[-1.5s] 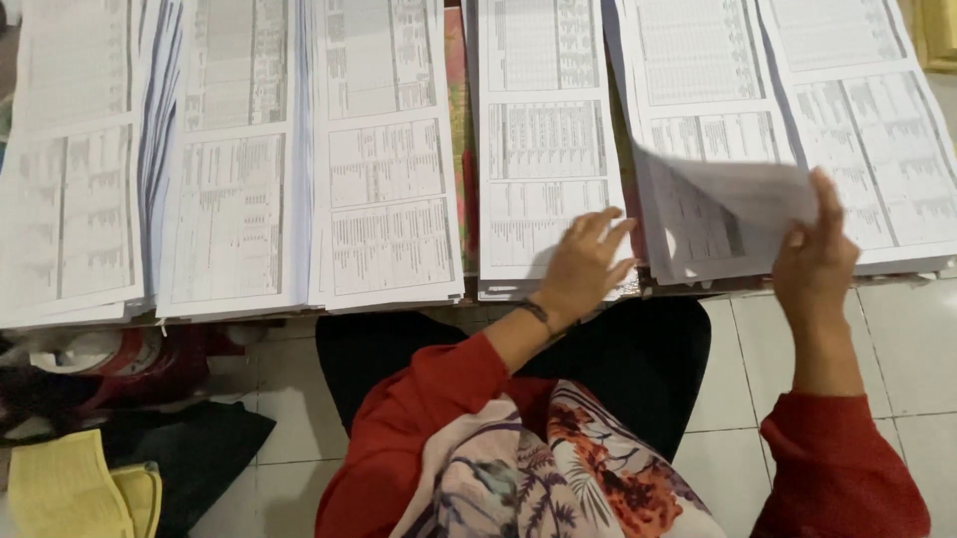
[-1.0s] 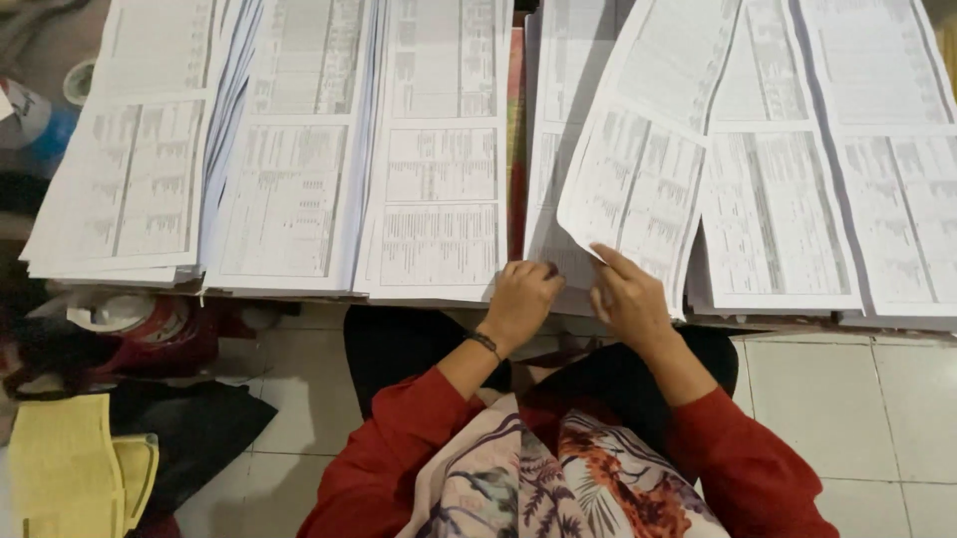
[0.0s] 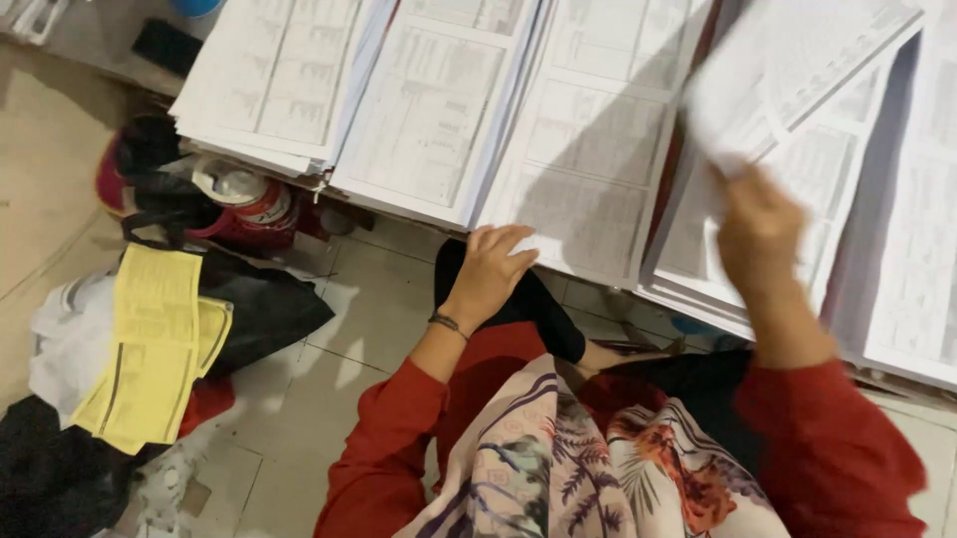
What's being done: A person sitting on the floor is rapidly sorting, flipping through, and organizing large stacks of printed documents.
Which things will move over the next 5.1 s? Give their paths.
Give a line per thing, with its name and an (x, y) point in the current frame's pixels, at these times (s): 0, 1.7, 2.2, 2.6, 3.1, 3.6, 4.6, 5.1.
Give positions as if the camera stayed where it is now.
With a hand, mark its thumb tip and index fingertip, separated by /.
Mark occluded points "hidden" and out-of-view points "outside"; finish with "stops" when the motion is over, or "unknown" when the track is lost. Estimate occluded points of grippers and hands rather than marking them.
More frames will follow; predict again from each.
set of long printed forms: (785, 105) outside (561, 132) (541, 144) (525, 137) (461, 111) (563, 194) (606, 194)
left hand: (528, 266)/(535, 257) (534, 242)/(548, 230) (422, 308)/(393, 295) (453, 291)/(447, 295) (454, 286)/(464, 275) (347, 261)/(342, 252) (329, 172)/(343, 167) (362, 195)/(368, 173)
right hand: (732, 165)/(718, 160) outside (473, 250)/(428, 229) (475, 265)/(451, 236) (470, 281)/(453, 270) (691, 190)/(674, 187) (867, 215)/(813, 196) (802, 246)/(817, 216)

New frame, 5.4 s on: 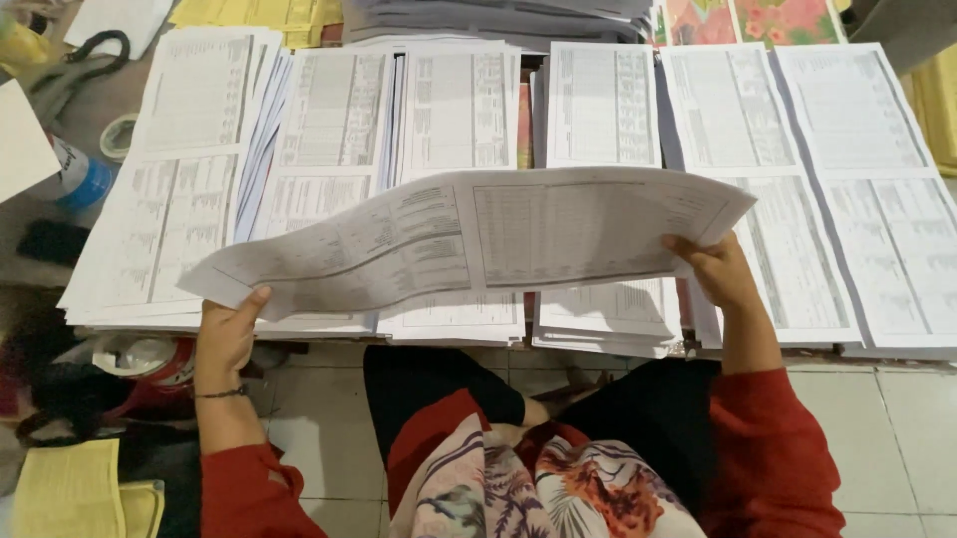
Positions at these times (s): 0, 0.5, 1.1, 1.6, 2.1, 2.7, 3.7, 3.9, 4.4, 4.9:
set of long printed forms: (471, 236) (471, 262) (479, 273) (497, 254) (458, 265) (163, 150) (193, 152) stops
set of long printed forms: (879, 173) (879, 173) (879, 173) (879, 173) (879, 173) (879, 173) (879, 173) (879, 173) (925, 170) (869, 142)
left hand: (281, 288)/(240, 297) (296, 284)/(288, 273) (309, 296)/(306, 289) (282, 303)/(271, 305) (262, 335)/(271, 324) (141, 313)/(137, 302) (427, 286)/(434, 271) (562, 302)/(570, 283) (737, 354)/(742, 315) (734, 327)/(734, 327)
right hand: (662, 245)/(667, 210) (647, 251)/(655, 240) (637, 261)/(644, 257) (685, 254)/(676, 240) (689, 219)/(673, 226) (644, 284)/(639, 278) (667, 284)/(662, 266) (837, 302)/(851, 258) outside (769, 303)/(759, 292)

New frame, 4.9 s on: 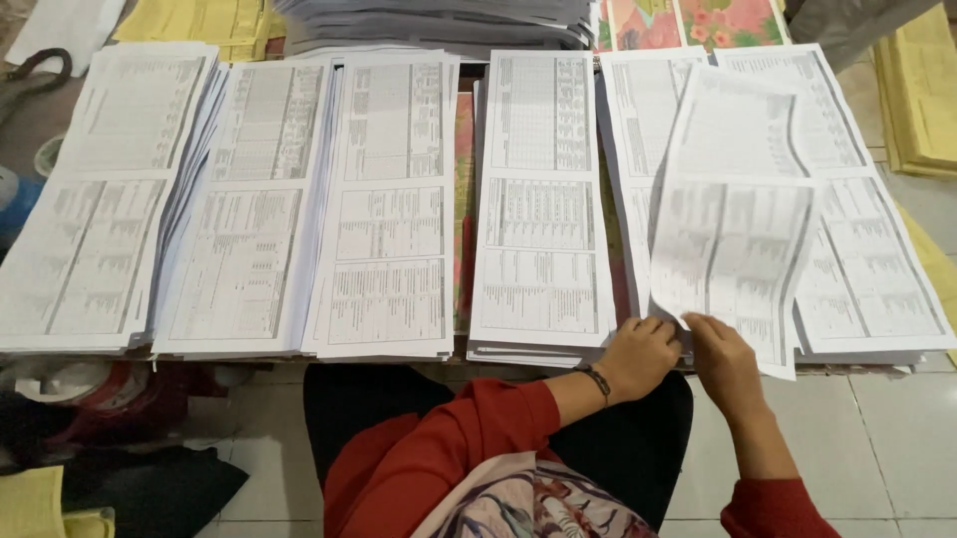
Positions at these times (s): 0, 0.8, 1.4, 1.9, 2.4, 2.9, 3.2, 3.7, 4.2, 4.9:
set of long printed forms: (736, 182) (696, 207) (559, 206) (544, 198) (531, 178) (423, 200) (428, 204) (418, 206) (464, 173) (368, 225)
left hand: (669, 349)/(668, 349) (572, 340)/(568, 299) (512, 354)/(507, 352) (487, 325)/(480, 291) (384, 366)/(373, 340) (352, 345)/(359, 336) (326, 335)/(311, 295) (243, 363)/(248, 355) (260, 332)/(284, 297) (302, 419)/(289, 402)
right hand: (699, 326)/(689, 314) (803, 304)/(825, 256) (550, 348)/(544, 343) (558, 329)/(551, 324) (514, 237)/(506, 235) (390, 353)/(392, 335) (422, 321)/(420, 318) (474, 261)/(472, 258) (539, 184)/(545, 167) (342, 349)/(271, 331)

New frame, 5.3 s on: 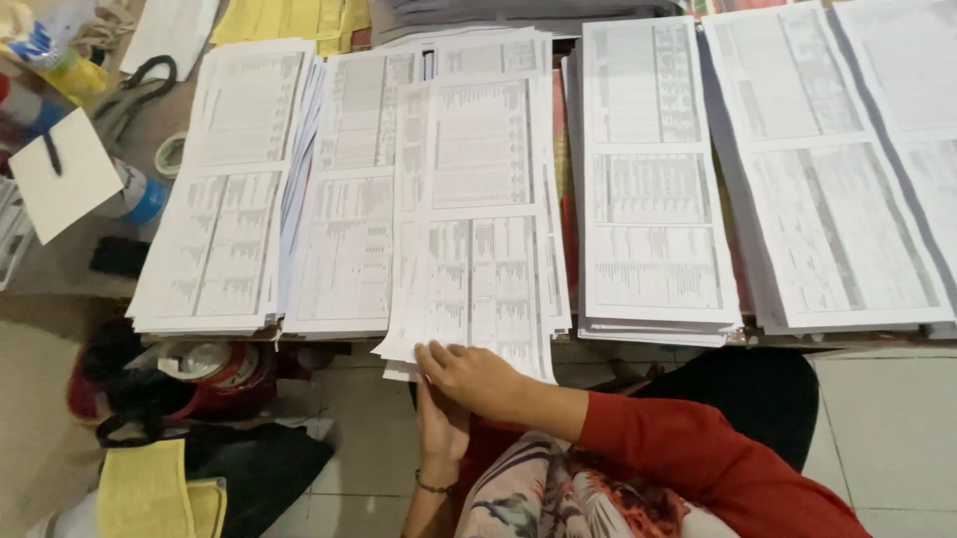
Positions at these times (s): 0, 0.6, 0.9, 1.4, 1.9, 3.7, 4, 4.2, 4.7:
set of long printed forms: (478, 214) (419, 209) (440, 249) (520, 299) (536, 250) (532, 264) (458, 235) (292, 183) (200, 188)
left hand: (421, 376)/(444, 354) (346, 376)/(345, 367) (297, 419)/(301, 406) (304, 355)/(302, 361) (325, 301)/(326, 300) (341, 306)/(349, 300) (280, 369)/(288, 337) (219, 369)/(214, 353) (202, 322)/(194, 312)
right hand: (452, 375)/(421, 342) (601, 282)/(594, 275) (624, 212)/(596, 217) (741, 239)/(719, 226) (747, 271)/(744, 236) unknown

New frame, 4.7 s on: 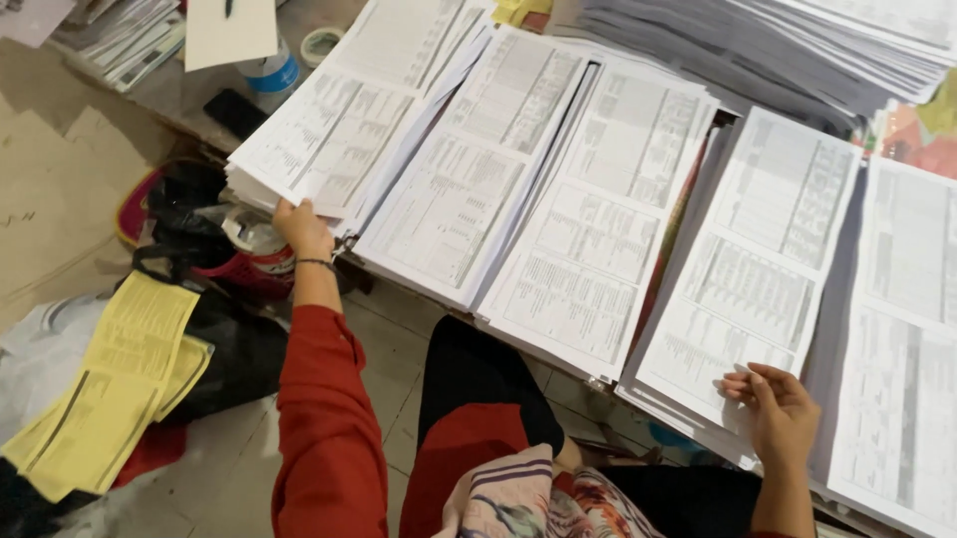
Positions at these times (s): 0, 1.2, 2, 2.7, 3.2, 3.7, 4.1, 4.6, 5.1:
set of long printed forms: (366, 82) (395, 79) stops
set of long printed forms: outside outside outside outside outside outside (949, 308) (814, 282) (742, 234)
left hand: (307, 199)/(305, 187) (373, 207)/(317, 173) (560, 295)/(566, 281) (835, 499)/(878, 459) (846, 474)/(848, 475) (831, 451)/(871, 430) (683, 401)/(688, 393) (677, 353)/(687, 316) (552, 341)/(563, 329)
right hand: (756, 374)/(751, 365) (770, 372)/(764, 361) (891, 444)/(906, 421) outside outside/(943, 472) (938, 489)/(944, 477) (828, 388)/(813, 388) (845, 364)/(852, 341) (620, 312)/(607, 306)

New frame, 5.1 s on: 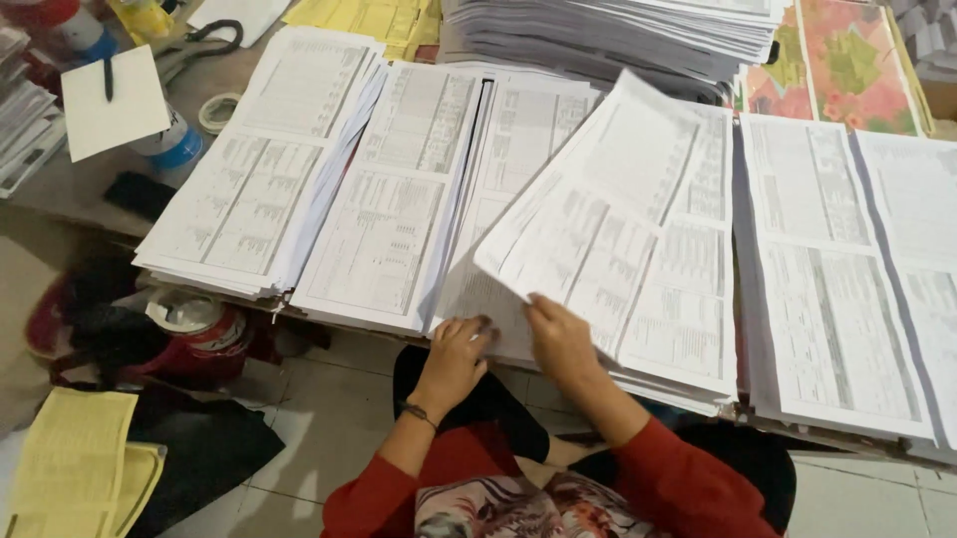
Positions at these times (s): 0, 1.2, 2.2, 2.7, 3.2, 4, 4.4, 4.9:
set of long printed forms: (606, 209) (587, 218) (568, 154) (434, 212) (418, 210) (417, 191) (405, 182) (406, 207)
left hand: (486, 355)/(493, 341) (476, 340)/(480, 334) (370, 333)/(378, 325) (349, 369)/(339, 362) (367, 358)/(351, 346) (370, 349)/(346, 343) (348, 345)/(321, 333) (366, 339)/(343, 339)
right hand: (538, 310)/(526, 308) (510, 346)/(506, 327) (567, 152)/(538, 120) (381, 318)/(358, 299) (399, 268)/(371, 246) (522, 318)/(511, 305) (517, 319)/(518, 301) (442, 329)/(426, 318)

